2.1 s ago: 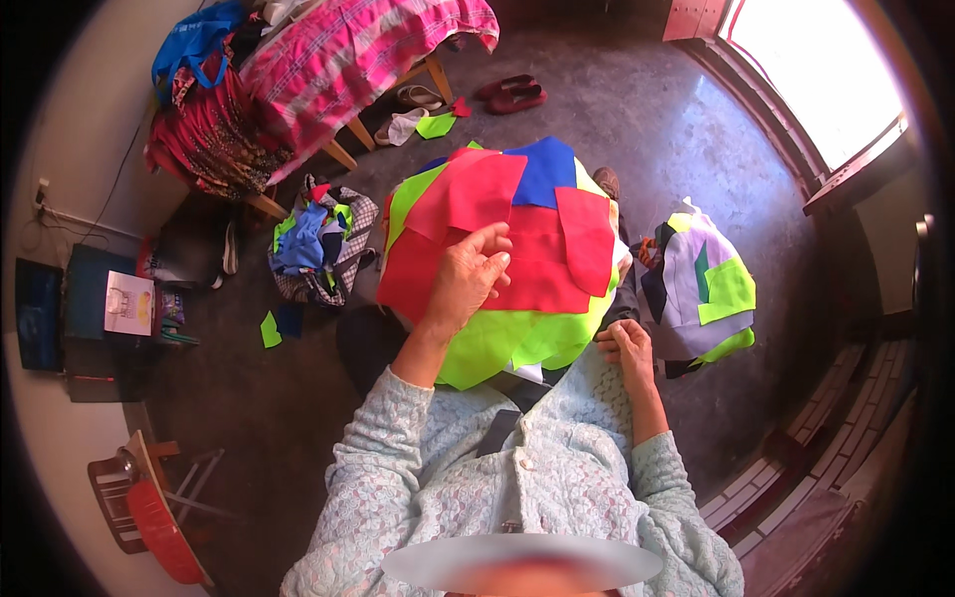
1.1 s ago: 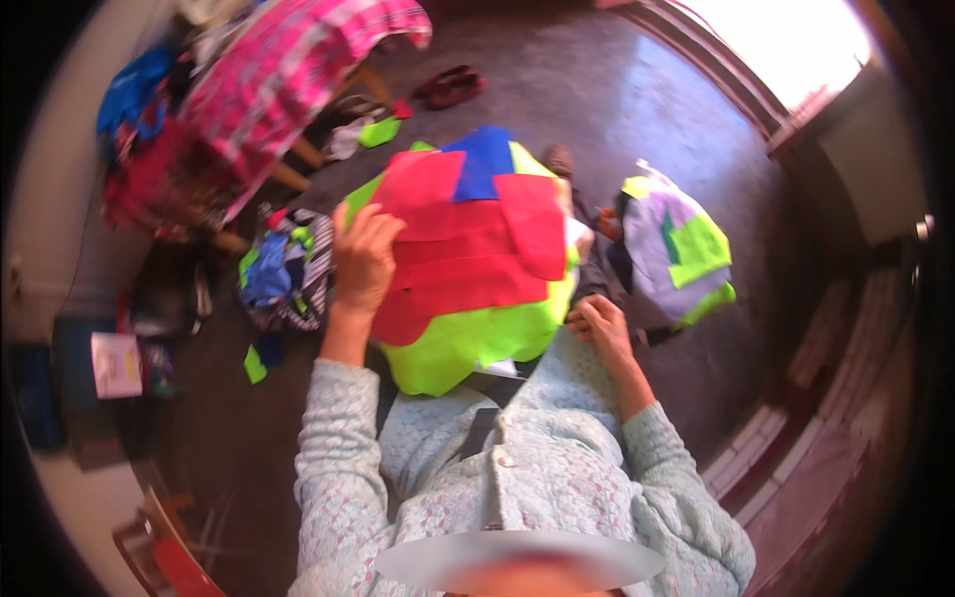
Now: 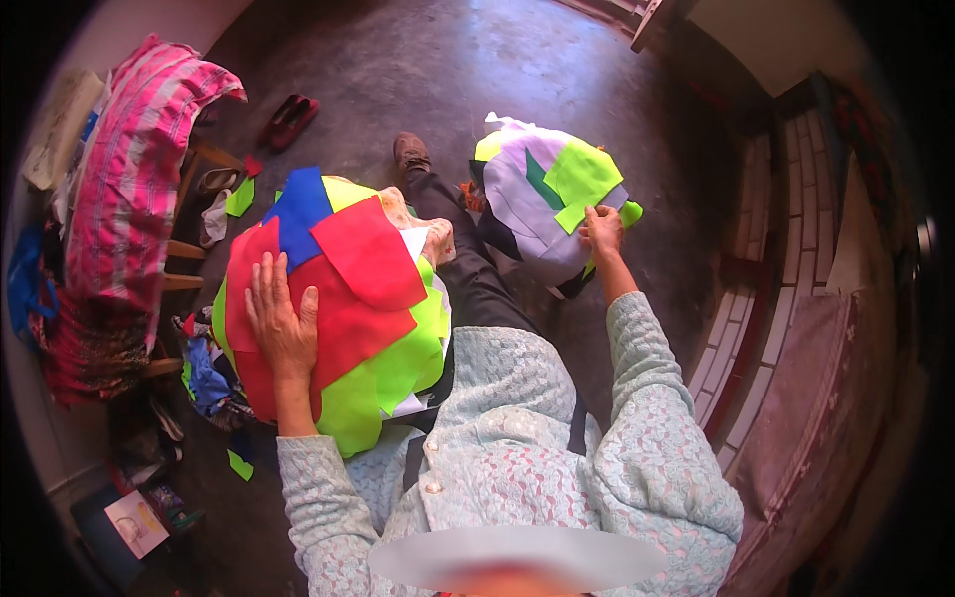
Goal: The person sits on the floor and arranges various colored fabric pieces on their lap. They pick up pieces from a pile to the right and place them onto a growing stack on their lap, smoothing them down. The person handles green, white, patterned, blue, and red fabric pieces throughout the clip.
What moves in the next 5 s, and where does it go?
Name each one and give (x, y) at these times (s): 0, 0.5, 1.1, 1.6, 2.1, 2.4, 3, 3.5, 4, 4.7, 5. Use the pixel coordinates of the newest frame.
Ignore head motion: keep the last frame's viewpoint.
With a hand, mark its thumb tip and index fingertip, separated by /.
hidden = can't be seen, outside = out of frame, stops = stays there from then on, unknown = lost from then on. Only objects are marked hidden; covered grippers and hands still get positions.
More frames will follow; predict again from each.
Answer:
neon green rectangular fabric piece with tab: (585, 179) (585, 180) (476, 326) (336, 383) (350, 365) (356, 359) (379, 351) (373, 342) stops
long curved neon green fabric piece: hidden hidden (570, 174) (570, 174) (570, 174) (570, 174) (570, 174) (575, 171) (580, 172) (618, 85) (564, 106)
left hand: (313, 287)/(281, 255) (315, 286)/(284, 254) (428, 394)/(382, 315) (364, 404)/(314, 378) (338, 393)/(325, 381) (340, 393)/(321, 378) (349, 355)/(318, 329) (364, 347)/(326, 318) stops
right hand: (585, 206)/(596, 209) (587, 204)/(586, 206) (513, 319)/(492, 300) (358, 328)/(351, 336) (423, 311)/(426, 294) (415, 317)/(425, 309) (534, 238)/(539, 235) (583, 185)/(600, 175) (590, 177)/(593, 174) (642, 92)/(645, 83) (586, 108)/(596, 79)

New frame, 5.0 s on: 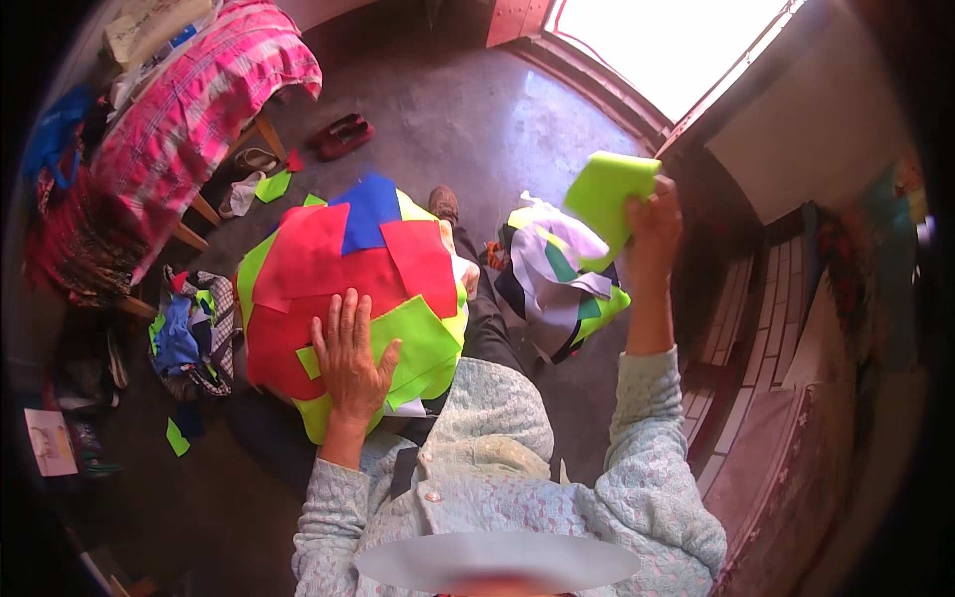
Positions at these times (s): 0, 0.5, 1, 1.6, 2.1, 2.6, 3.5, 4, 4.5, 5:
long curved neon green fabric piece: (609, 194) (389, 392) (300, 408) (308, 340) (298, 335) (296, 341) (285, 352) (285, 356) stops
left hand: (396, 339)/(363, 299) (386, 390)/(385, 364) (274, 401)/(241, 362) (271, 317)/(238, 298) (267, 323)/(254, 322) (251, 325)/(250, 334) (246, 331)/(244, 339) (246, 329)/(242, 329) (238, 323)/(228, 316) (297, 390)/(289, 385)
right hand: (623, 199)/(635, 180) (423, 395)/(403, 365) (421, 402)/(411, 382) (366, 339)/(358, 311) (365, 367)/(355, 355) (361, 383)/(344, 370) (357, 393)/(337, 380) (354, 397)/(338, 385) (362, 399)/(343, 384) (364, 396)/(347, 379)

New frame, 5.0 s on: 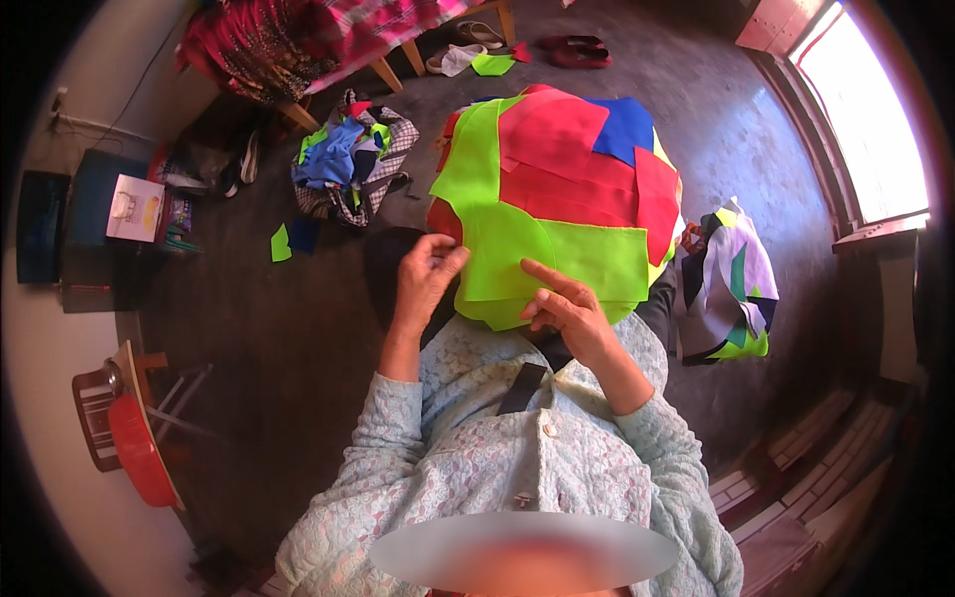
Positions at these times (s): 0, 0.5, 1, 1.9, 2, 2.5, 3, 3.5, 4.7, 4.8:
long curved neon green fabric piece: (483, 218) (478, 217) (512, 230) stops
long gray fabric piece: (727, 318) (727, 318) (727, 318) (738, 315) (740, 314) (765, 298) (787, 229) (515, 194) (571, 206) (572, 206)
left hand: (464, 252)/(455, 243) (467, 259)/(456, 257) (477, 215)/(451, 187) (490, 205)/(463, 167) (491, 204)/(463, 166) (500, 205)/(470, 167) (516, 205)/(481, 166) (516, 209)/(493, 171) (487, 206)/(481, 173) (465, 194)/(474, 176)
right hand: (541, 292)/(524, 267) (535, 292)/(523, 263) (560, 288)/(538, 275) (740, 312)/(730, 317) (741, 306)/(732, 311) (795, 296)/(796, 292) (832, 237)/(820, 201) (615, 173)/(606, 145) (634, 232)/(661, 202) (640, 225)/(658, 201)

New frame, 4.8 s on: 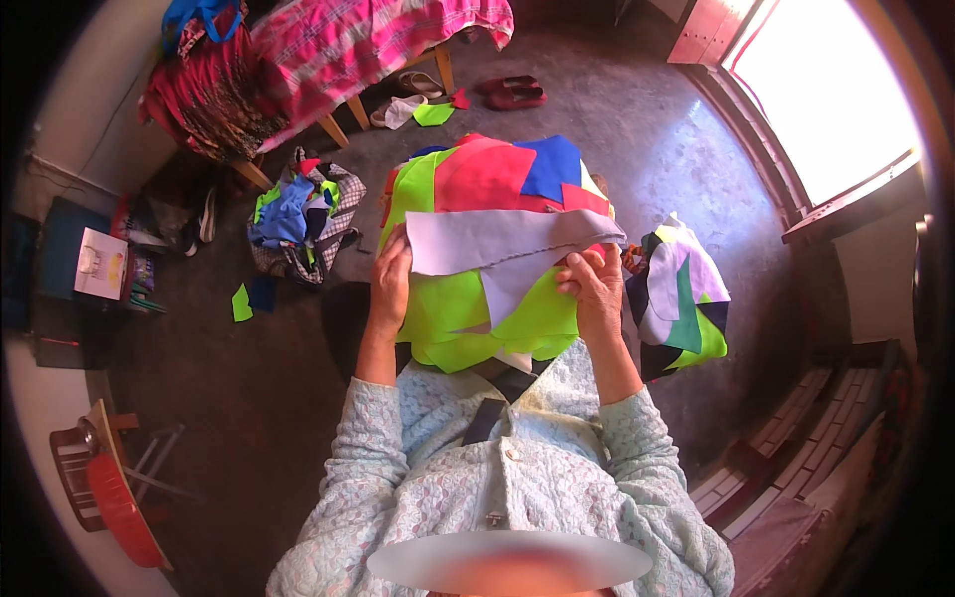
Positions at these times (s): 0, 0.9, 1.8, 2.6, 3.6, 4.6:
long gray fabric piece: (507, 248) (504, 252) (528, 252) (517, 253) stops
small rounded white fabric piece: hidden (664, 278) (664, 278) (664, 278) (666, 277) (555, 173)
left hand: (408, 247)/(416, 229) (416, 232)/(404, 220) (496, 250)/(487, 209) (504, 251)/(493, 210) stops
right hand: (575, 256)/(591, 230) (612, 251)/(618, 250) (629, 272)/(634, 262) (674, 304)/(683, 308) (680, 288)/(683, 270) (575, 198)/(574, 177)

